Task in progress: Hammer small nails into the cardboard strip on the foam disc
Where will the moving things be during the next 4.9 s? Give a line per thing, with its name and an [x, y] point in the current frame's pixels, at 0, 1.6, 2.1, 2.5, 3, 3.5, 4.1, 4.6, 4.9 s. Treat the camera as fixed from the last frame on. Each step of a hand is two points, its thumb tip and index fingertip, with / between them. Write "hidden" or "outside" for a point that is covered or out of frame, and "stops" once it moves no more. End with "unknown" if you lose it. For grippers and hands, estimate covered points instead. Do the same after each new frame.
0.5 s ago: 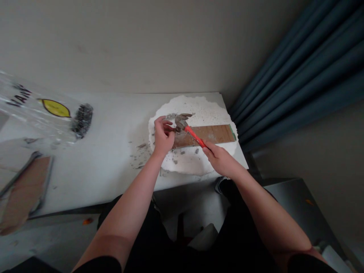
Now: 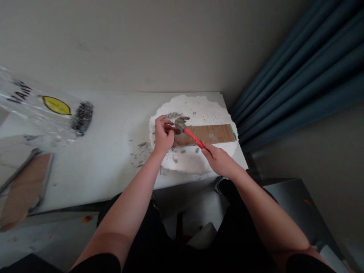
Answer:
claw hammer with red handle: [188, 133] hidden [208, 125] [207, 125] [207, 124] [207, 124] [207, 124] [199, 121] [192, 127]
small metal nail: hidden hidden [148, 142] [173, 128] [181, 129] stops
left hand: [172, 132]/[168, 118] [157, 161]/[157, 160] [152, 146]/[151, 145] [173, 130]/[172, 128] [181, 132]/[182, 129] [181, 132]/[183, 129] [181, 131]/[183, 129] [182, 132]/[179, 122] [182, 133]/[179, 121]

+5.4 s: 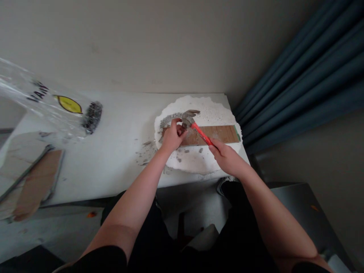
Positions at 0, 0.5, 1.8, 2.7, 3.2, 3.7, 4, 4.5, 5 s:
claw hammer with red handle: [196, 127] [198, 127] [198, 125] [209, 124] [229, 124] stops
small metal nail: hidden hidden hidden hidden hidden hidden [160, 124] [186, 130] [186, 130]
left hand: [186, 133]/[183, 121] [186, 133]/[183, 122] [179, 132]/[179, 118] [151, 118]/[147, 111] [159, 153]/[155, 154] [157, 151]/[153, 151] [161, 127]/[161, 123] [186, 131]/[187, 130] [186, 131]/[187, 130]
right hand: [211, 146]/[205, 139] [212, 144]/[206, 138] [210, 145]/[205, 139] [219, 141]/[214, 137] [234, 138]/[232, 133] stops

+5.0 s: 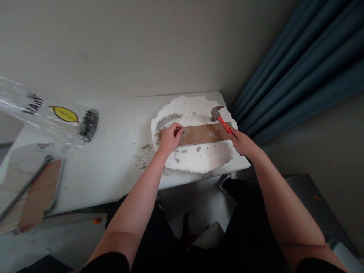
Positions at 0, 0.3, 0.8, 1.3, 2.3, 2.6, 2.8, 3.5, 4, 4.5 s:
claw hammer with red handle: [222, 121] [221, 121] [222, 121] [222, 122] [221, 122] [216, 115] [200, 122] [198, 125] stops
right hand: [228, 135]/[226, 130] [228, 135]/[226, 130] [228, 135]/[226, 130] [228, 135]/[227, 130] [228, 135]/[226, 130] [224, 134]/[219, 128] [216, 140]/[208, 133] [211, 143]/[205, 138] stops

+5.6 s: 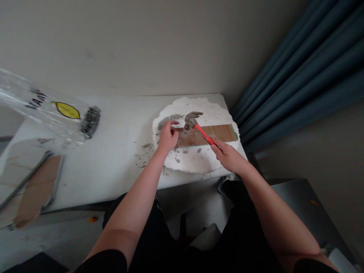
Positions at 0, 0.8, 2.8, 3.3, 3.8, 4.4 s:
left hand: [175, 132]/[178, 125] [165, 130]/[167, 124] [185, 130]/[186, 130] [186, 131]/[187, 130] [186, 132]/[187, 128] [186, 133]/[183, 123]

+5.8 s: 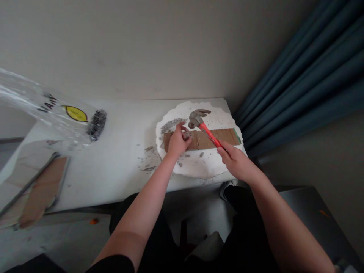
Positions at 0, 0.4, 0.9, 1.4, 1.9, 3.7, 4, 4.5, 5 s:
claw hammer with red handle: [205, 128] [200, 133] [201, 133] [201, 135] [212, 132] [215, 131] [215, 131] [213, 130] [203, 134]
small metal nail: hidden hidden hidden hidden hidden [192, 130] [192, 130] [192, 133] [182, 127]
left hand: [189, 139]/[186, 124] [185, 138]/[184, 123] [183, 137]/[183, 123] [179, 135]/[178, 123] [146, 139]/[145, 136] [191, 133]/[192, 129] [191, 134]/[193, 130] [192, 134]/[192, 133] [183, 126]/[183, 127]
right hand: [215, 149]/[210, 145] [214, 151]/[209, 146] [213, 151]/[208, 145] [213, 152]/[208, 150] [222, 146]/[218, 144] [224, 145]/[220, 140] [224, 145]/[220, 141] [224, 145]/[220, 142] [217, 148]/[212, 145]

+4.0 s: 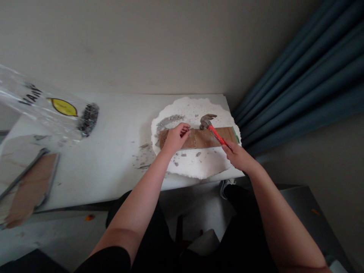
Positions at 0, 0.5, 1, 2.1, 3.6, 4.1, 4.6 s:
claw hammer with red handle: [213, 130] [211, 130] [201, 133] [204, 131] [201, 131] [202, 131] hidden
small metal nail: [189, 129] [189, 131] [179, 125] [180, 125] [188, 133] stops
left hand: [189, 133]/[190, 128] [189, 133]/[189, 132] [180, 124]/[180, 125] [181, 125]/[181, 126] [188, 134]/[187, 135] stops
right hand: [222, 145]/[218, 141] [222, 145]/[218, 142] [214, 148]/[209, 144] [218, 147]/[213, 138] [216, 148]/[209, 142] [216, 149]/[210, 143] unknown

